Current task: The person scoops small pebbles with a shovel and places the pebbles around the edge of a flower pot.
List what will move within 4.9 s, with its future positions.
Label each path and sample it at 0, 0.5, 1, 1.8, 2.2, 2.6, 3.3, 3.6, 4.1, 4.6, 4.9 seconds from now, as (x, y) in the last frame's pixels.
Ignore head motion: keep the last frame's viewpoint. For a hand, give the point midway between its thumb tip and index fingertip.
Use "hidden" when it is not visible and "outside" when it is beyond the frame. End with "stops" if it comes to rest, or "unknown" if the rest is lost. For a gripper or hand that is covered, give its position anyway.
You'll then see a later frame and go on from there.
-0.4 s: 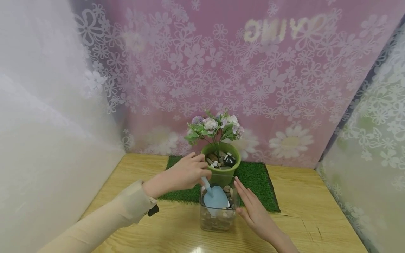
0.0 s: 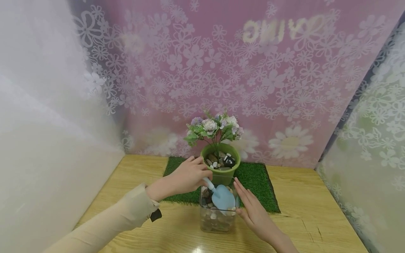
light blue plastic shovel: (220, 195) (219, 197) (218, 196) (215, 194) (209, 187) (204, 179) (206, 159) (213, 155) (221, 152) (223, 147) (225, 150)
scoop of tan pebbles: hidden (231, 208) (233, 206) (231, 201) (225, 193) (220, 183) (223, 160) (227, 157) (231, 155) hidden hidden
left hand: (213, 183) (210, 187) (207, 190) (203, 189) (197, 184) (192, 177) (198, 159) (205, 155) (215, 149) (218, 143) (220, 146)

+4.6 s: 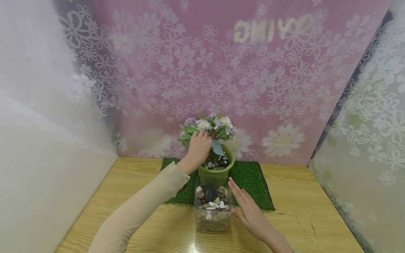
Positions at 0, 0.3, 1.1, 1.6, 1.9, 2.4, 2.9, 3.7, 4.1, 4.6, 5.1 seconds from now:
light blue plastic shovel: (217, 147) (218, 149) (208, 149) (204, 163) (208, 181) (214, 193) (214, 193) (212, 193) (212, 192) (214, 194) (212, 196)
left hand: (212, 143) (213, 146) (197, 148) (192, 159) (197, 174) (212, 180) (209, 181) (205, 185) (204, 187) (206, 185) (205, 189)

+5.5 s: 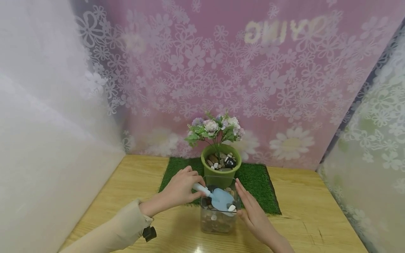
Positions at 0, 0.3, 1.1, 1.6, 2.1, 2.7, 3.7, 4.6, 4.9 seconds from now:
light blue plastic shovel: (218, 197) (218, 198) (214, 193) (208, 186) (199, 163) (197, 155) (200, 148) (211, 160) (214, 172)
scoop of white and gray pebbles: (231, 207) (231, 207) (229, 199) (223, 190) (214, 166) (210, 159) (213, 164) hidden hidden
left hand: (209, 191) (209, 191) (202, 188) (196, 182) (190, 163) (190, 153) (196, 141) (198, 157) (203, 166)

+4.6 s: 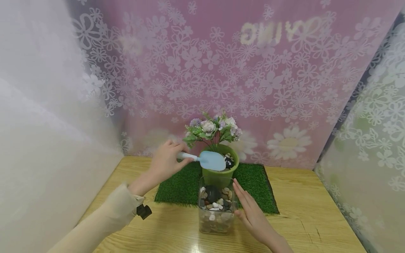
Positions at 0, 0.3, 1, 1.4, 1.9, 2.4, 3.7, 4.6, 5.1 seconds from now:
light blue plastic shovel: (208, 160) (212, 172) (207, 192) (210, 193) (212, 196) (212, 194) (215, 194) (216, 190) (221, 194)
left hand: (196, 157) (201, 167) (206, 177) (212, 176) (216, 180) (213, 181) (209, 183) (213, 178) (218, 181)

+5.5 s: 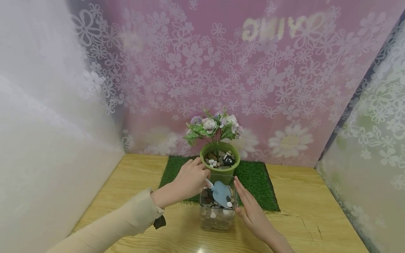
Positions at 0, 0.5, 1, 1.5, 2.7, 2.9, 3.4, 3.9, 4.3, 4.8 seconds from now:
light blue plastic shovel: (220, 193) (220, 194) (217, 195) (210, 189) (210, 188) (209, 184) (201, 158) (199, 150) (197, 147) (202, 147)
scoop of black and white pebbles: (229, 202) (230, 204) (231, 205) (226, 196) (227, 193) (226, 188) (216, 159) (211, 153) hidden hidden
left hand: (213, 183) (212, 185) (207, 188) (199, 185) (198, 185) (197, 181) (190, 159) (191, 149) (190, 142) (192, 145)

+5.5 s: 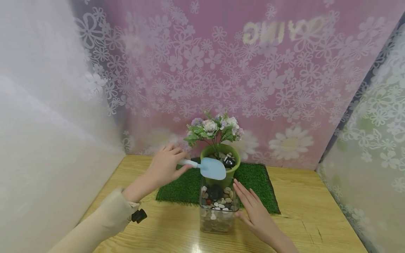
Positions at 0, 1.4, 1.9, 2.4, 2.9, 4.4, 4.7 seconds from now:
light blue plastic shovel: (209, 168) (212, 189) (212, 191) (211, 185) (216, 195) (213, 195) (217, 197)
left hand: (195, 163) (211, 169) (215, 174) (211, 168) (214, 174) (211, 181) (215, 182)

